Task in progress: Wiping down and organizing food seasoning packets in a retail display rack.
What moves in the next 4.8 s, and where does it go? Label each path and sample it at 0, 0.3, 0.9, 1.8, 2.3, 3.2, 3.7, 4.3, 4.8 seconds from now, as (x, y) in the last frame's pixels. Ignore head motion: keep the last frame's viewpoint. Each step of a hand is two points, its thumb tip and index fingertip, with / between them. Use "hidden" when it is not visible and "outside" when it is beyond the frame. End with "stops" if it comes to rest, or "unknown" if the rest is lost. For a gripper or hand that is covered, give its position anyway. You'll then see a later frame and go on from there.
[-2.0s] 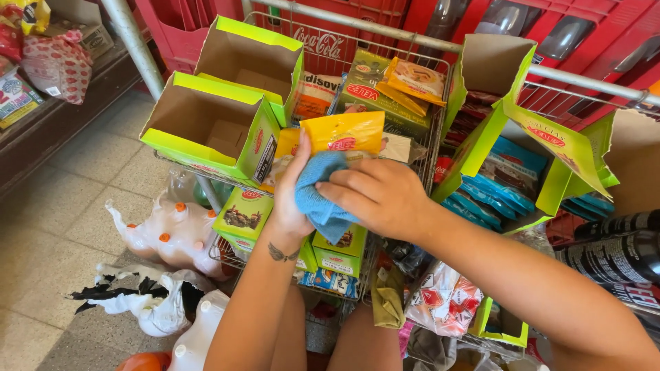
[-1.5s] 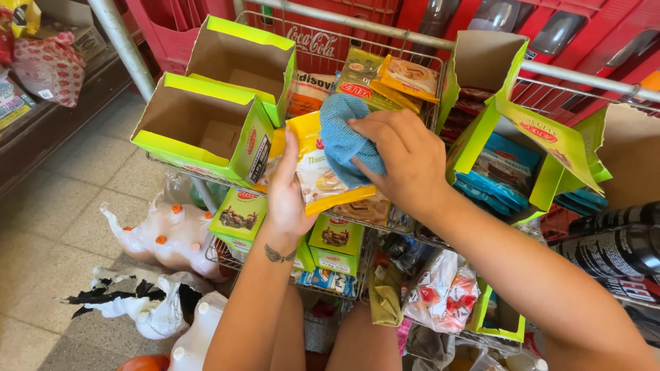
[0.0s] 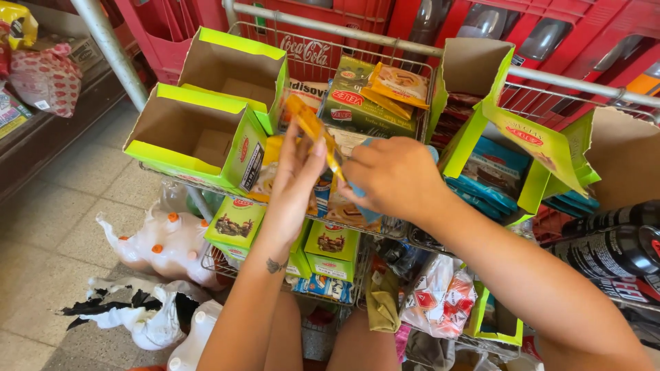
blue cleaning cloth: (361, 201) (358, 165) (346, 162) (353, 137) (313, 201) (368, 132) (327, 199) (359, 153) (329, 203)
yellow nutmeg seasoning packet: (315, 139) (308, 153) (310, 162) (326, 173) (321, 149) (327, 168) (321, 146) (327, 181) (328, 150)
left hand: (322, 141)/(298, 119) (287, 161)/(292, 148) (282, 128)/(318, 131) (296, 137)/(341, 132) (276, 135)/(325, 140) (290, 135)/(326, 129) (285, 151)/(319, 141) (304, 143)/(346, 140) (290, 146)/(326, 173)
right hand: (342, 181)/(348, 171) (321, 206)/(334, 196) (334, 199)/(341, 162) (355, 133)/(345, 100) (320, 219)/(308, 213) (366, 126)/(366, 97) (326, 210)/(312, 195) (356, 142)/(358, 114) (323, 208)/(314, 192)

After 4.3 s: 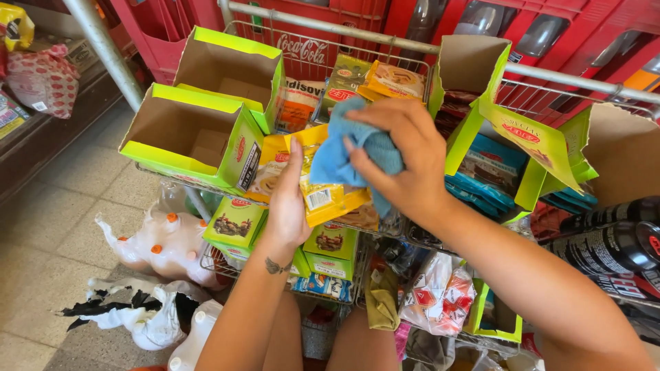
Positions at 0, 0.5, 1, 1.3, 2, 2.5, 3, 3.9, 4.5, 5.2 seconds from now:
blue cleaning cloth: (353, 153) (324, 202) (325, 215) (319, 202) (354, 157) (366, 181) (361, 185) (353, 196) (316, 204) (333, 170)
yellow nutmeg seasoning packet: (322, 180) (322, 150) (319, 155) (323, 147) (314, 171) (298, 160) (299, 131) (308, 153) (320, 143) (308, 148)
left hand: (297, 142)/(341, 139) (285, 146)/(321, 173) (266, 133)/(317, 125) (280, 137)/(334, 151) (276, 133)/(324, 122) (246, 148)/(288, 122) (247, 148)/(256, 122) (267, 147)/(305, 129) (290, 154)/(335, 165) (280, 151)/(326, 147)
right hand: (350, 141)/(351, 113) (318, 208)/(308, 192) (327, 227)/(315, 221) (315, 197)/(304, 194) (351, 134)/(348, 115) (353, 132)/(351, 130) (336, 157)/(345, 152) (337, 204)/(332, 181) (314, 196)/(297, 194) (339, 156)/(329, 133)

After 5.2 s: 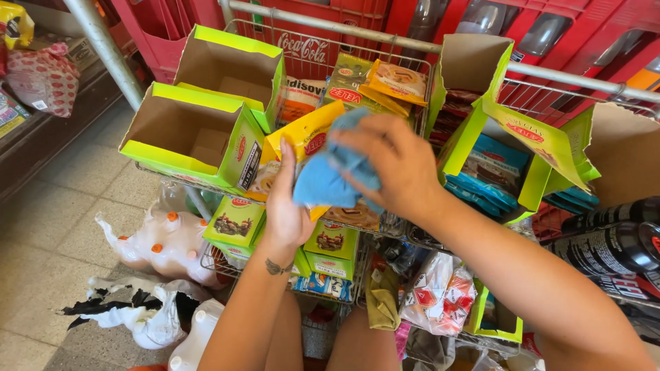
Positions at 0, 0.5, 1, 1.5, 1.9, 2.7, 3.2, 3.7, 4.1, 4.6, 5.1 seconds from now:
blue cleaning cloth: (335, 170) (329, 182) (360, 145) (316, 218) (322, 186) (343, 175) (317, 216) (308, 224) (324, 183) (357, 219) (383, 134)
yellow nutmeg seasoning packet: (309, 147) (314, 176) (312, 171) (316, 157) (309, 155) (315, 187) (323, 158) (326, 157) (309, 163) (309, 167) (318, 157)
left hand: (282, 151)/(328, 147) (295, 134)/(346, 130) (270, 137)/(305, 107) (272, 148)/(304, 112) (274, 128)/(322, 119) (284, 135)/(328, 113) (280, 139)/(327, 123) (282, 142)/(324, 112) (279, 122)/(330, 121) (266, 140)/(305, 108) (282, 116)/(310, 133)
right hand: (341, 156)/(332, 133) (329, 163)/(309, 149) (365, 114)/(372, 84) (317, 227)/(295, 218) (328, 174)/(310, 150) (344, 158)/(340, 130) (311, 224)/(297, 216) (309, 210)/(293, 214) (330, 166)/(314, 149) (326, 188)/(342, 181) (419, 94)/(403, 99)

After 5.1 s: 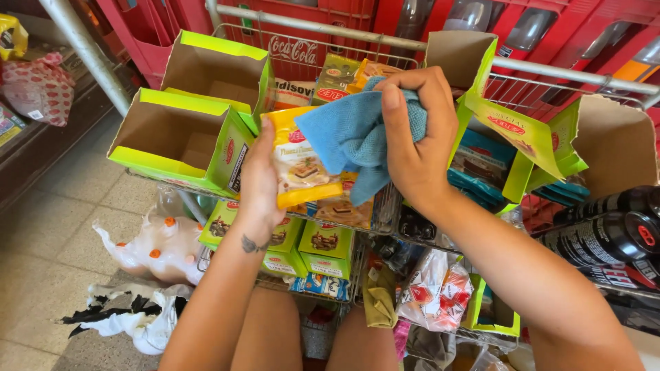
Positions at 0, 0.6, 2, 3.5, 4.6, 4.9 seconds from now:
blue cleaning cloth: (361, 132) (363, 146) (340, 208) (354, 175) (358, 188) (375, 150)
yellow nutmeg seasoning packet: (302, 157) hidden (389, 87) (385, 91) stops
yellow nutmeg seasoning packet: (255, 171) (255, 171) (255, 171) (319, 89) (292, 124) (296, 142)
left hand: (267, 118)/(296, 134) (317, 145)/(326, 145) (382, 56)/(384, 56) (330, 2)/(353, 52) (276, 141)/(287, 127) (278, 135)/(293, 132)
right hand: (393, 91)/(380, 96) (389, 101)/(375, 101) (321, 183)/(327, 182) (335, 113)/(343, 122) (332, 134)/(337, 137) (394, 92)/(407, 83)

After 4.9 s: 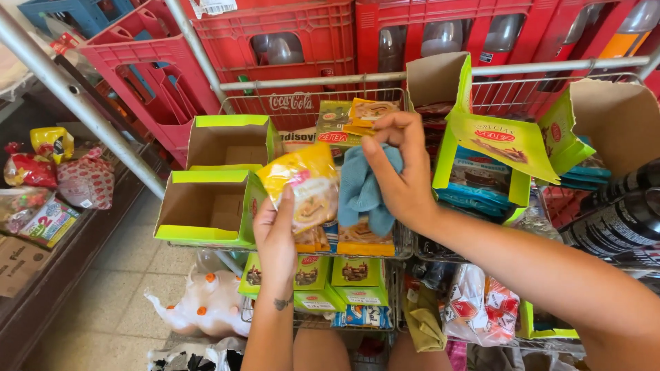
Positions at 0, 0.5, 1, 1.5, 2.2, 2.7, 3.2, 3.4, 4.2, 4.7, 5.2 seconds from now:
blue cleaning cloth: (366, 188) (319, 207) (328, 182) (329, 203) (353, 171) (329, 185) (323, 242) (321, 262) (321, 242) (350, 215) (330, 212)
yellow nutmeg seasoning packet: (303, 189) (308, 174) (314, 201) (304, 188) (318, 194) (307, 198) (308, 186) (309, 187) (307, 189) (293, 196) (308, 187)
left hand: (284, 190)/(297, 183) (286, 202)/(304, 187) (284, 191)/(308, 175) (276, 191)/(310, 181) (278, 186)/(309, 180) (274, 190)/(302, 183) (266, 200)/(289, 181) (266, 194)/(283, 177) (264, 207)/(295, 190) (257, 205)/(279, 183) (269, 200)/(297, 190)
right hand: (370, 137)/(381, 126) (308, 254)/(290, 208) (322, 183)/(306, 159) (323, 207)/(303, 194) (345, 151)/(336, 125) (327, 187)/(306, 166) (332, 240)/(299, 249) (323, 255)/(296, 262) (317, 253)/(299, 246) (324, 186)/(324, 179) (305, 236)/(292, 236)

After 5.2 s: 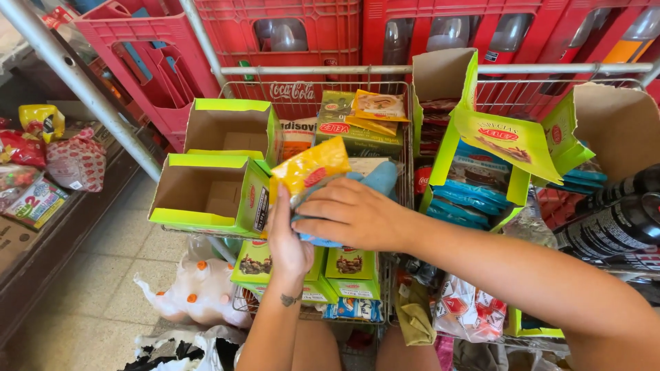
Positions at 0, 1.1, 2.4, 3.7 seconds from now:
blue cleaning cloth: (335, 201) (362, 210) (347, 199) (340, 233)
yellow nutmeg seasoning packet: (311, 175) (269, 187) (292, 156) (332, 180)
left hand: (272, 187)/(300, 178) (232, 209)/(246, 184) (311, 189)/(254, 164) (308, 204)/(317, 187)
right hand: (308, 224)/(296, 224) (336, 154)/(342, 172) (337, 169)/(342, 170) (315, 238)/(322, 206)

